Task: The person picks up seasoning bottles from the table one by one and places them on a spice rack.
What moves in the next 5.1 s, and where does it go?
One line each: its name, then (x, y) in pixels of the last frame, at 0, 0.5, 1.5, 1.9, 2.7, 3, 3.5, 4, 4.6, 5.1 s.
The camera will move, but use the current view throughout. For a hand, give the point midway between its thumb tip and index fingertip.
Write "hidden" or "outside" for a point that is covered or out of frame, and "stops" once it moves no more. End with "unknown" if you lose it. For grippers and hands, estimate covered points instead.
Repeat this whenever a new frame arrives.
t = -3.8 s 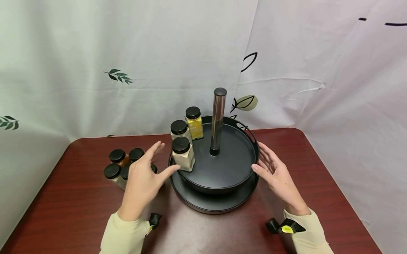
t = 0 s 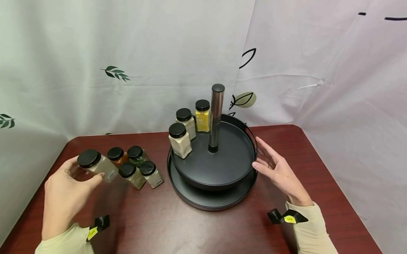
gray-beige seasoning jar: (98, 165) (94, 163) (133, 148) (149, 146) (179, 149) (181, 152) (182, 152) (182, 153) (180, 147) (180, 147)
left hand: (90, 168) (85, 164) (127, 150) (145, 148) (176, 150) (177, 153) (177, 154) (177, 155) (145, 154) (121, 162)

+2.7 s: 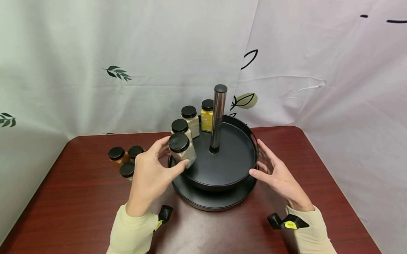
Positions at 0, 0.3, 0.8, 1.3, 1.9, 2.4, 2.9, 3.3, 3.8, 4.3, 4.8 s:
gray-beige seasoning jar: (182, 150) (185, 152) (185, 153) (185, 153) (182, 138) stops
left hand: (177, 150) (179, 153) (179, 154) (179, 155) (146, 153) (122, 162) (123, 172) (127, 176) (129, 181) (130, 183) (126, 181)

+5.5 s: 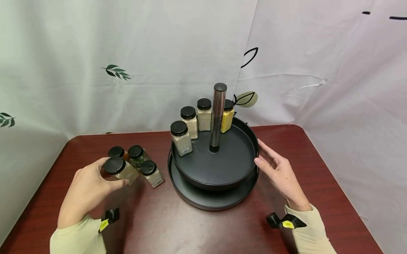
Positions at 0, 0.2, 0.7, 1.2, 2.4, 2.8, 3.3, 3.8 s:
olive-tan seasoning jar: (121, 170) (119, 168) (121, 162) (128, 156) (173, 148) (184, 150) (189, 153) (189, 154)
left hand: (120, 176) (117, 172) (113, 165) (123, 159) (168, 151) (180, 152) (186, 158) (185, 159)

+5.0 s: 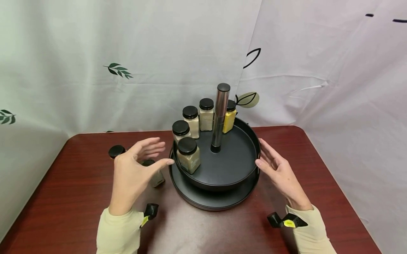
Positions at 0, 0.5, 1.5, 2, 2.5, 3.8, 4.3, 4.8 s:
orange seasoning jar: (116, 151) (116, 151) (116, 151) (116, 151) (116, 151) (123, 157) (121, 156) (113, 149)

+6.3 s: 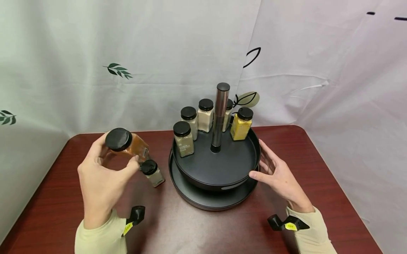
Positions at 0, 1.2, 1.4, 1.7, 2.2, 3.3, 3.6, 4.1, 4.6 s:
orange seasoning jar: (128, 144) (173, 152) (179, 153) (185, 155) (188, 156) (189, 156) (189, 157) (185, 152) (185, 152)
left hand: (122, 145) (168, 152) (175, 153) (181, 155) (185, 157) (186, 157) (185, 156) (155, 146) (130, 143)

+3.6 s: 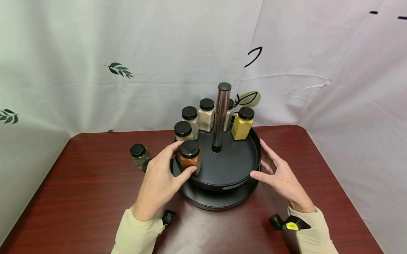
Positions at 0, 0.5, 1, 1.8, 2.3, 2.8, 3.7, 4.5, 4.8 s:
dark green herb jar: (141, 155) (141, 155) (141, 155) (141, 155) (141, 155) (139, 154) (139, 153) (133, 151) (130, 149)
left hand: (186, 156) (156, 146) (131, 142) (126, 151) (133, 154) (135, 155) (135, 156) (130, 152) (127, 150)

